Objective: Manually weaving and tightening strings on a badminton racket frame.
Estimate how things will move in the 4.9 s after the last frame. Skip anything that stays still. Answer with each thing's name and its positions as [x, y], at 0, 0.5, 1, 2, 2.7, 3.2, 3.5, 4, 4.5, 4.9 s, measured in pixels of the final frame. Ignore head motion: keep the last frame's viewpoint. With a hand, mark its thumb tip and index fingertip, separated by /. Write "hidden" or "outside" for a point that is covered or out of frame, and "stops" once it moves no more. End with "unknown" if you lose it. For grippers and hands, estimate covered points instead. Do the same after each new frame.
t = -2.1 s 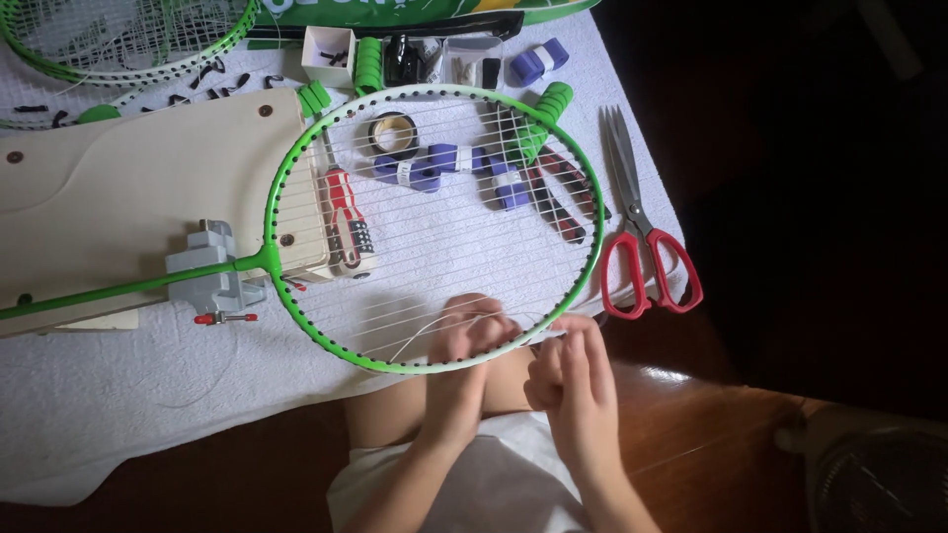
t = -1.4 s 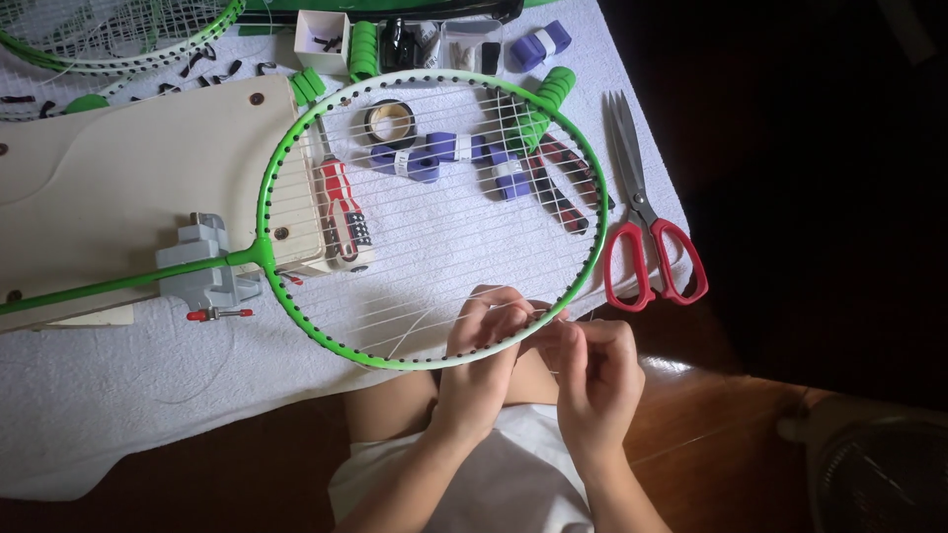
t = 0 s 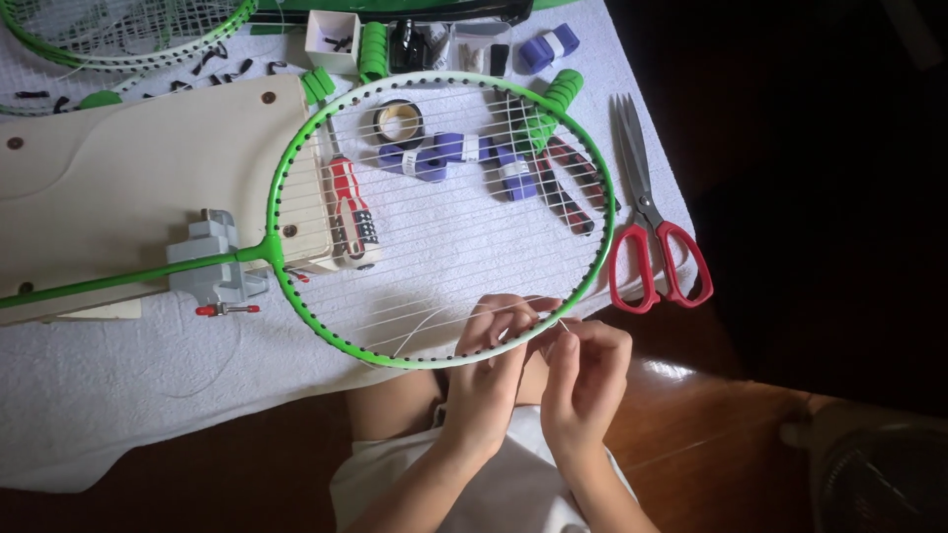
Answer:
white racket string: [548, 317] [544, 317] [551, 322] [542, 336] [545, 337] [553, 344] [558, 343] [514, 352] [519, 375] [528, 370]
left hand: [529, 323]/[535, 317] [528, 324]/[541, 322] [526, 332]/[533, 310] [475, 326]/[491, 331] [511, 358]/[523, 350] [526, 345]/[534, 339] [502, 328]/[511, 324] [497, 351]/[499, 351] [489, 399]/[476, 395] [512, 372]/[518, 360]
right hand: [566, 339]/[575, 333] [566, 332]/[572, 327] [576, 337]/[577, 334] [576, 341]/[583, 344] [565, 335]/[579, 330] [595, 348]/[601, 330] [615, 382]/[625, 370] [535, 373]/[519, 380] [543, 385]/[540, 400] [536, 394]/[538, 386]

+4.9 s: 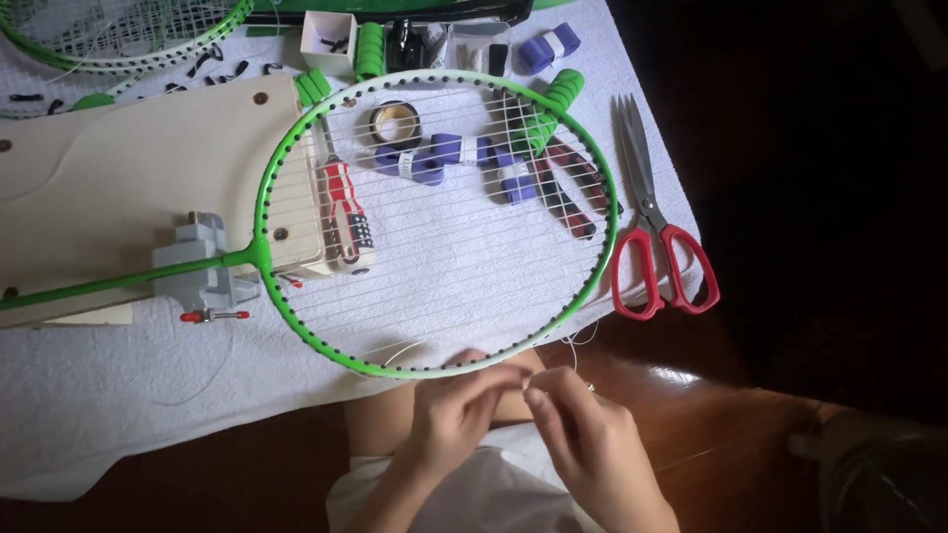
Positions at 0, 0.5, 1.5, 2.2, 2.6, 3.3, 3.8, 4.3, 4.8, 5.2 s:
white racket string: [527, 373] [560, 362] [563, 349] [561, 341] [545, 346] [570, 379] [550, 387] [542, 355] [552, 358] [562, 355]
left hand: [511, 375]/[517, 363] [527, 319]/[534, 304] [548, 312]/[552, 299] [546, 322]/[539, 309] [526, 344]/[531, 324] [590, 434]/[597, 413] [575, 443]/[587, 422] [500, 373]/[510, 358] [519, 352]/[532, 330] [538, 345]/[544, 321]
right hand: [535, 397]/[537, 390] [595, 387]/[583, 376] [607, 375]/[596, 363] [579, 347]/[590, 335] [568, 341]/[610, 316] [632, 370]/[607, 365] [541, 407]/[544, 384] [570, 360]/[586, 347] [572, 336]/[605, 352] [577, 340]/[607, 353]

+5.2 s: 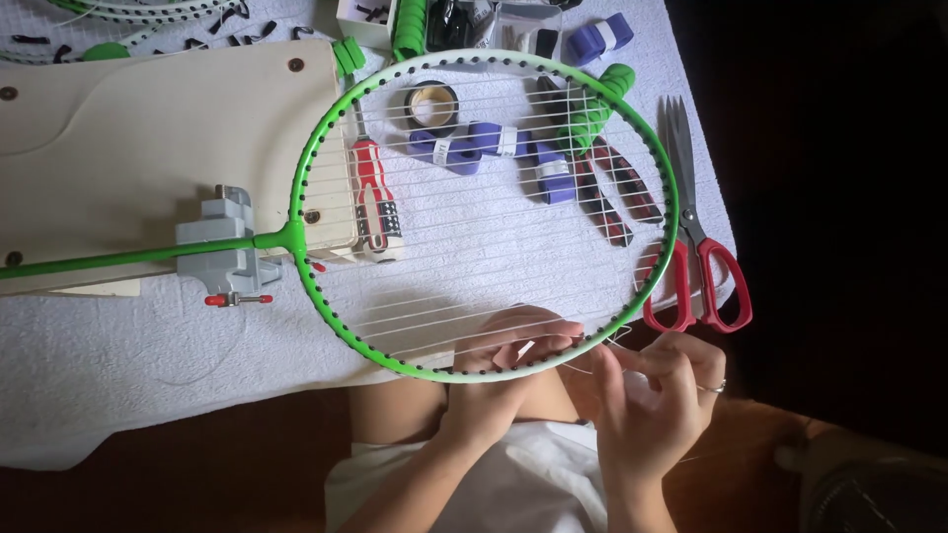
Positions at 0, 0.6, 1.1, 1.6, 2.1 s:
white racket string: [581, 363] [599, 348] [575, 325] [547, 333] [527, 319]
left hand: [557, 351]/[566, 326] [533, 307]/[522, 292] [535, 320]/[529, 300] [536, 357]/[529, 320] [534, 316]/[537, 293]
right hand: [596, 347]/[626, 363] [684, 375]/[652, 357] [636, 367]/[618, 352] [575, 366]/[579, 351] [566, 380]/[577, 359]

